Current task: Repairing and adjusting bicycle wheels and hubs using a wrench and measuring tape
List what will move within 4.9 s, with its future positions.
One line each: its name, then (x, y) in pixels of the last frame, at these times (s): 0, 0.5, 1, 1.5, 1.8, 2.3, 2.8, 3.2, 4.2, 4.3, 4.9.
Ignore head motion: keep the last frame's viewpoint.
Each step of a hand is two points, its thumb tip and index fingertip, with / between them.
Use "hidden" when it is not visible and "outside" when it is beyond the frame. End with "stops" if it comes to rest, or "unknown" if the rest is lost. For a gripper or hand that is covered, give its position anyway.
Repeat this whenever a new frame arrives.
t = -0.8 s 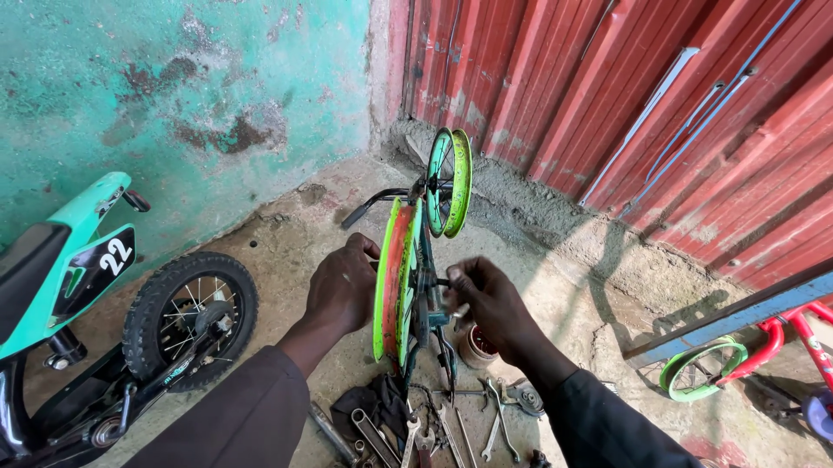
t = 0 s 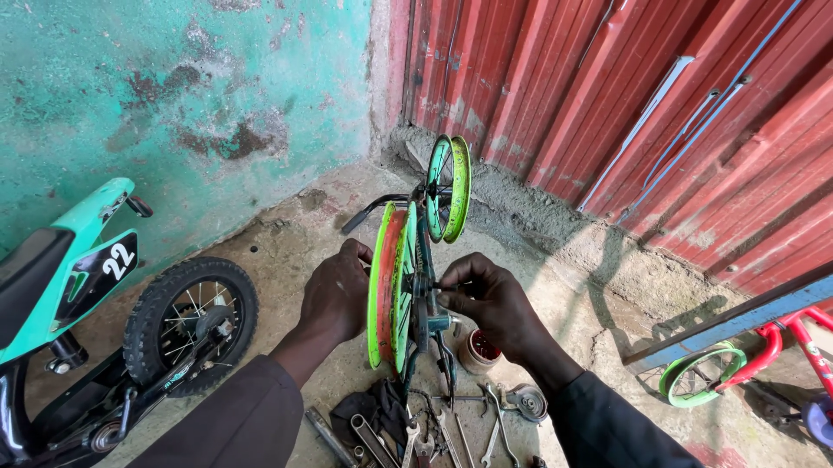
green bicycle wheel rim with red rim tape: (394, 286) (399, 293) (414, 300) (407, 302) (411, 295) (420, 289) (401, 295) (413, 288) (422, 276) (423, 276) (413, 300)
left hand: (378, 277)/(363, 268) (381, 294)/(373, 286) (398, 329)/(390, 287) (382, 279)/(373, 278) (374, 293)/(370, 273) (408, 313)/(388, 271) (378, 255)/(365, 272) (380, 288)/(369, 268) (399, 301)/(382, 254) (396, 304)/(384, 259) (385, 258)/(370, 280)
right hand: (439, 295)/(443, 278) (440, 295)/(444, 275) (455, 270)/(453, 305) (448, 289)/(448, 305) (454, 294)/(452, 301) (457, 289)/(456, 297) (449, 292)/(446, 300) (454, 289)/(452, 296) (457, 284)/(454, 278) (457, 283)/(455, 278) (450, 289)/(453, 306)

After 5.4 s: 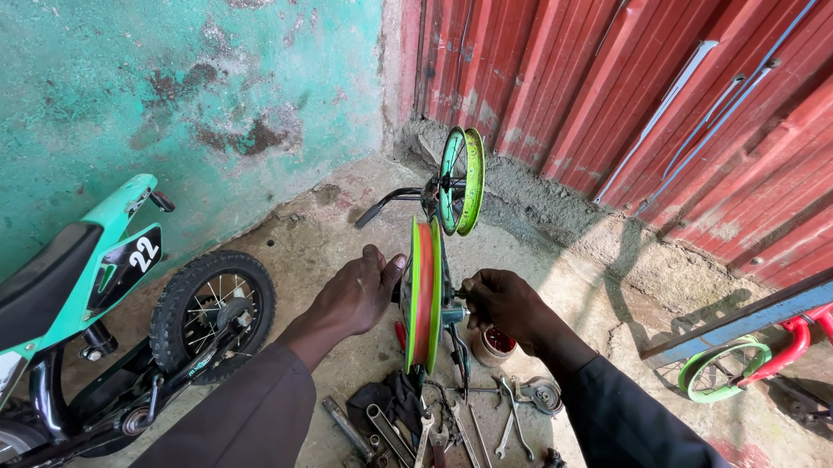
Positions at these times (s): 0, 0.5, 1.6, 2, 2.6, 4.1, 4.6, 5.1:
green bicycle wheel rim with red rim tape: (423, 294) (426, 290) (438, 269) (420, 301) (426, 284) (406, 275) stops
left hand: (400, 254)/(384, 275) (397, 265)/(388, 273) (419, 294)/(406, 248) (397, 270)/(383, 297) (384, 259)/(380, 284) (401, 282)/(389, 279) (386, 277)/(377, 269) (383, 276)/(380, 267)
right hand: (463, 285)/(463, 301) (467, 283)/(466, 299) (474, 266)/(472, 271) (464, 279)/(464, 302) (467, 279)/(467, 292) (459, 281)/(458, 267) (479, 256)/(468, 307) (457, 284)/(458, 286)

